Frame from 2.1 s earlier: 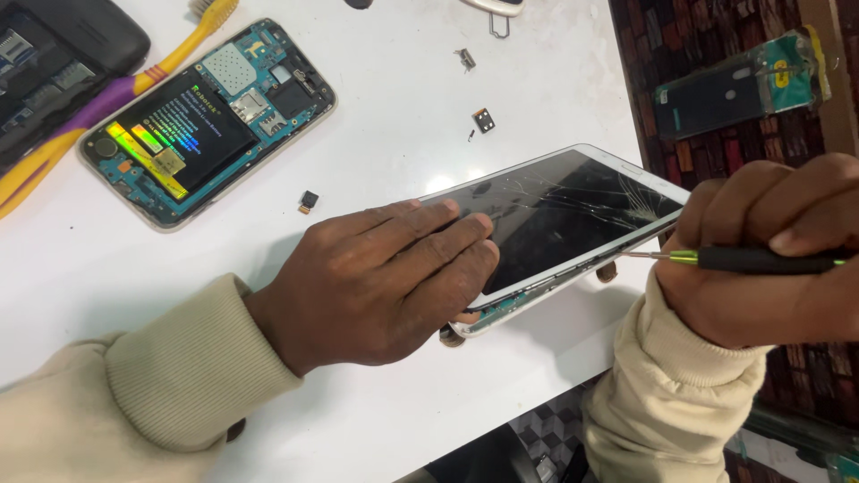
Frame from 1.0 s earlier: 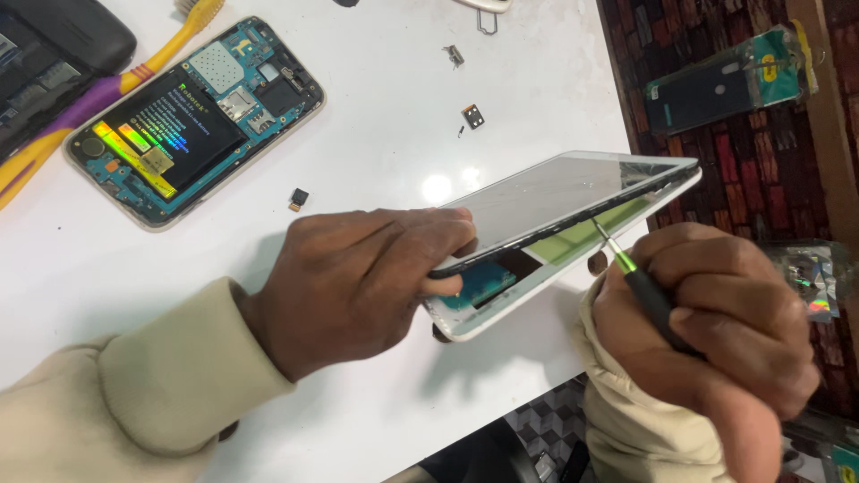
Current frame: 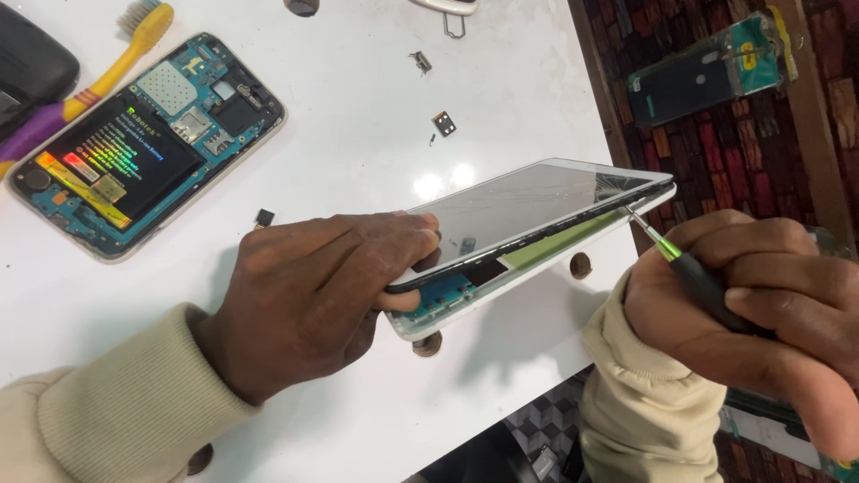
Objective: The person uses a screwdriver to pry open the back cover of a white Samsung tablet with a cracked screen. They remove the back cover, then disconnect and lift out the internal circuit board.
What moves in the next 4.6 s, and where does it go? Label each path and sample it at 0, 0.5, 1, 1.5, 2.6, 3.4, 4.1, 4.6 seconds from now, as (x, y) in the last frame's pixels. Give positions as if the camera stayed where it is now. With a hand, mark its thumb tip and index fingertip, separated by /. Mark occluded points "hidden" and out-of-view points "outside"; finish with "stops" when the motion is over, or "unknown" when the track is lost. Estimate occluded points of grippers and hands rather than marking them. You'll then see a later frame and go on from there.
black and green screwdriver: (706, 291) (750, 265) (710, 298) (670, 306) (778, 251) (741, 210) (710, 170) (698, 208)
tablet with cracked screen: (517, 219) (515, 232) (515, 228) (505, 217) (505, 222) (498, 212) (493, 204) (474, 181)
white Samsung back cover: (530, 264) (527, 291) (528, 281) (516, 273) (519, 281) (506, 266) (497, 249) (483, 228)
left hand: (412, 267)/(418, 233) (428, 280)/(428, 250) (426, 286)/(420, 250) (380, 247)/(405, 231) (420, 262)/(423, 243) (396, 248)/(391, 225) (393, 222)/(384, 199) (345, 183)/(354, 173)
right hand: (798, 405)/(722, 303) (854, 253)/(773, 251) (771, 360)/(744, 295) (701, 420)/(684, 319) outside/(795, 239) (843, 215)/(738, 201) (803, 141)/(700, 185) (739, 209)/(810, 188)

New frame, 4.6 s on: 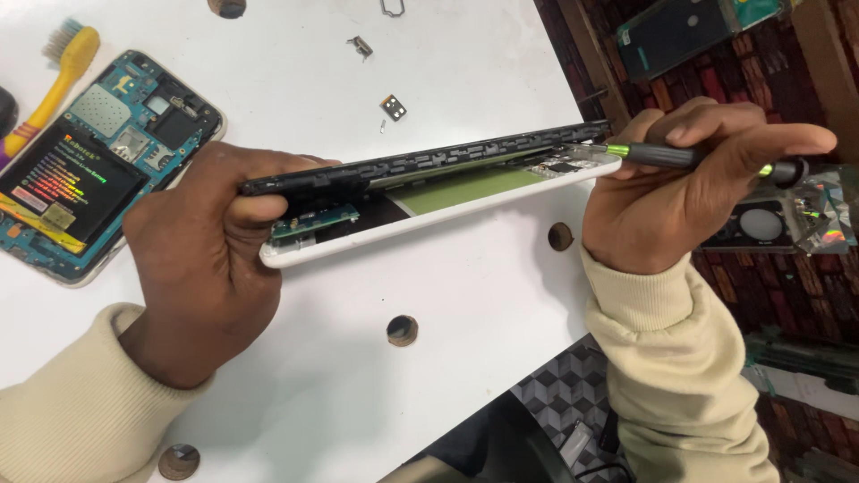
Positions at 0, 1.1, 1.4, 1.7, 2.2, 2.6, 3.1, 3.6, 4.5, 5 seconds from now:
black and green screwdriver: (691, 158) (680, 146) (657, 186) (654, 215) (666, 294) (627, 274) (660, 288) (645, 292) (627, 382) (646, 328)
tablet with cracked screen: (427, 161) (399, 162) (353, 185) (323, 211) (302, 266) (326, 289) (367, 294) (372, 297) (355, 302) (381, 289)
white Samsung back cover: (443, 208) (408, 199) (351, 224) (321, 251) (297, 315) (317, 364) (366, 364) (373, 371) (362, 381) (394, 363)
left hand: (285, 180)/(305, 168) (247, 148)/(254, 154) (190, 142)/(197, 162) (177, 204)/(179, 182) (178, 289)/(178, 208) (184, 318)/(192, 214) (227, 347)/(249, 273) (224, 324)/(260, 276) (211, 334)/(210, 282) (247, 322)/(247, 301)
right hand: (736, 154)/(812, 120) (787, 124)/(671, 141) (755, 174)/(648, 173) (734, 227)/(634, 212) (645, 282)/(614, 272) (616, 305)/(620, 253) (639, 320)/(764, 254) (615, 328)/(746, 265) (583, 350)/(564, 308) (614, 322)/(672, 300)

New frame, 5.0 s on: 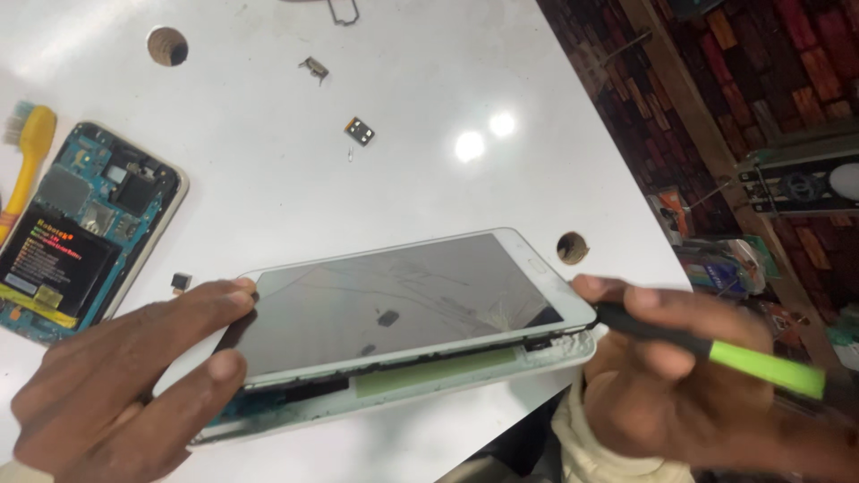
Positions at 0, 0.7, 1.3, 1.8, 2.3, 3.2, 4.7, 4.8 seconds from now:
black and green screwdriver: (685, 342) (698, 248) (655, 121) (699, 205) (747, 315) (776, 367) (523, 346) (529, 377)
tablet with cracked screen: (383, 306) (387, 284) (380, 186) (344, 173) (335, 260) (339, 279) (387, 213) (390, 208)
white Samsung back cover: (400, 384) (407, 346) (394, 224) (372, 227) (340, 297) (344, 320) (393, 208) (396, 203)
left hand: (249, 354)/(244, 335) (281, 329)/(258, 310) (190, 232)/(205, 202) (190, 215)/(163, 210) (175, 212)/(176, 215) (162, 220)/(183, 228) (275, 189)/(288, 124) (276, 185)/(304, 144)
right hand: (645, 333)/(717, 310) (669, 233)/(777, 238) (678, 111)/(741, 52) (748, 211)/(849, 143) (772, 336)/outside (764, 377)/(711, 382) (523, 344)/(616, 371) (497, 353)/(497, 311)

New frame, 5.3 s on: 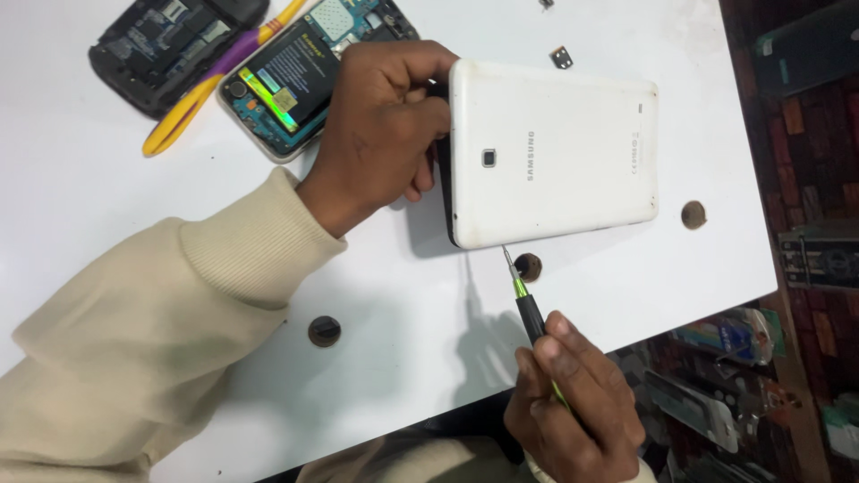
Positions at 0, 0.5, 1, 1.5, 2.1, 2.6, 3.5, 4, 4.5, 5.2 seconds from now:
black and green screwdriver: (542, 346) (539, 320) (502, 308) (508, 284) (517, 270) (643, 279) (640, 243) (551, 301) (559, 349) (549, 363)
tablet with cracked screen: (548, 158) (538, 162) (547, 176) (550, 166) (546, 149) (539, 150) (526, 147) (449, 156) (455, 191) (459, 211)
white Samsung back cover: (553, 156) (543, 158) (552, 173) (555, 164) (550, 147) (543, 147) (530, 146) (449, 152) (458, 185) (462, 206)
left hand: (445, 104)/(480, 100) (435, 104)/(465, 107) (441, 127)/(468, 129) (451, 125)/(491, 95) (441, 112)/(478, 86) (439, 106)/(469, 84) (433, 114)/(464, 80) (404, 83)/(402, 55) (413, 95)/(408, 70) (407, 141)/(403, 89)
right hand: (523, 352)/(550, 389) (534, 327)/(550, 312) (502, 313)/(522, 276) (502, 307)/(519, 260) (514, 292)/(523, 248) (638, 284)/(652, 260) (627, 231)/(642, 230) (555, 294)/(555, 271) (561, 348)/(564, 336) (542, 355)/(546, 336)

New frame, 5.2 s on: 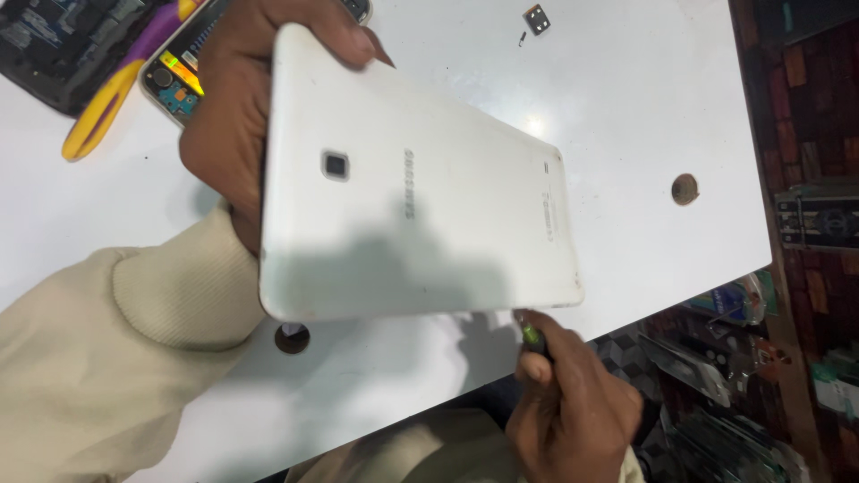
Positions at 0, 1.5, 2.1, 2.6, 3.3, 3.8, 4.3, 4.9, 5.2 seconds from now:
black and green screwdriver: (537, 345) (558, 319) (605, 332) (585, 335) (580, 273) (594, 261) (610, 237) (588, 88) (528, 27)
tablet with cracked screen: (423, 199) (429, 235) (400, 200) (398, 206) (392, 189) (383, 184) (391, 176) (437, 172) (468, 152)
white Samsung back cover: (425, 192) (443, 230) (405, 191) (403, 198) (398, 180) (388, 174) (397, 166) (441, 167) (475, 149)
left hand: (351, 123)/(349, 58) (328, 172)/(383, 111) (348, 104)/(329, 83) (330, 111)/(328, 79) (369, 121)/(338, 101) (360, 143)/(310, 80) (355, 129)/(317, 53) (338, 66)/outside (389, 77)/(407, 28)
right hand: (529, 337)/(534, 316) (590, 346)/(598, 336) (602, 329)/(609, 319) (570, 326)/(581, 312) (566, 282)/(597, 279) (604, 278)/(632, 284) (602, 247)/(637, 246) (597, 122)/(593, 66) (555, 41)/(530, 9)

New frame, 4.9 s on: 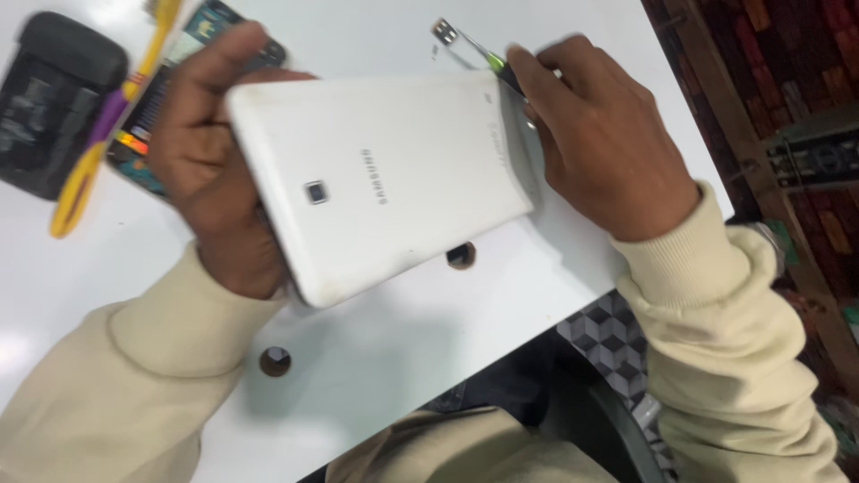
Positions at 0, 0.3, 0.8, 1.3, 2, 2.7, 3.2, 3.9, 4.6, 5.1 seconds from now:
black and green screwdriver: (513, 81) (447, 36) (370, 42) stops
tablet with cracked screen: (387, 185) (416, 161) (455, 155) (406, 159) (400, 164) (365, 167) (446, 144) (418, 233) (408, 291) (399, 298)
white Samsung back cover: (389, 180) (421, 157) (461, 149) (476, 144) (492, 137) (468, 160) (713, 77) outside (460, 39) (469, 18)
left hand: (271, 110)/(259, 44) (327, 108)/(334, 62) (360, 84)/(355, 48) (377, 106)/(390, 70) (360, 110)/(392, 75) (374, 120)/(390, 93) (360, 112)/(377, 92) (359, 174)/(411, 149) (380, 225)/(395, 187) (376, 219)/(410, 164)
right hand: (537, 109)/(516, 59) (481, 42)/(447, 19) (417, 88)/(398, 17) (475, 29)/(479, 64) (511, 17)/(504, 47) (503, 68)/(510, 58) outside outside (451, 103)/(459, 65) (455, 42)/(482, 9)

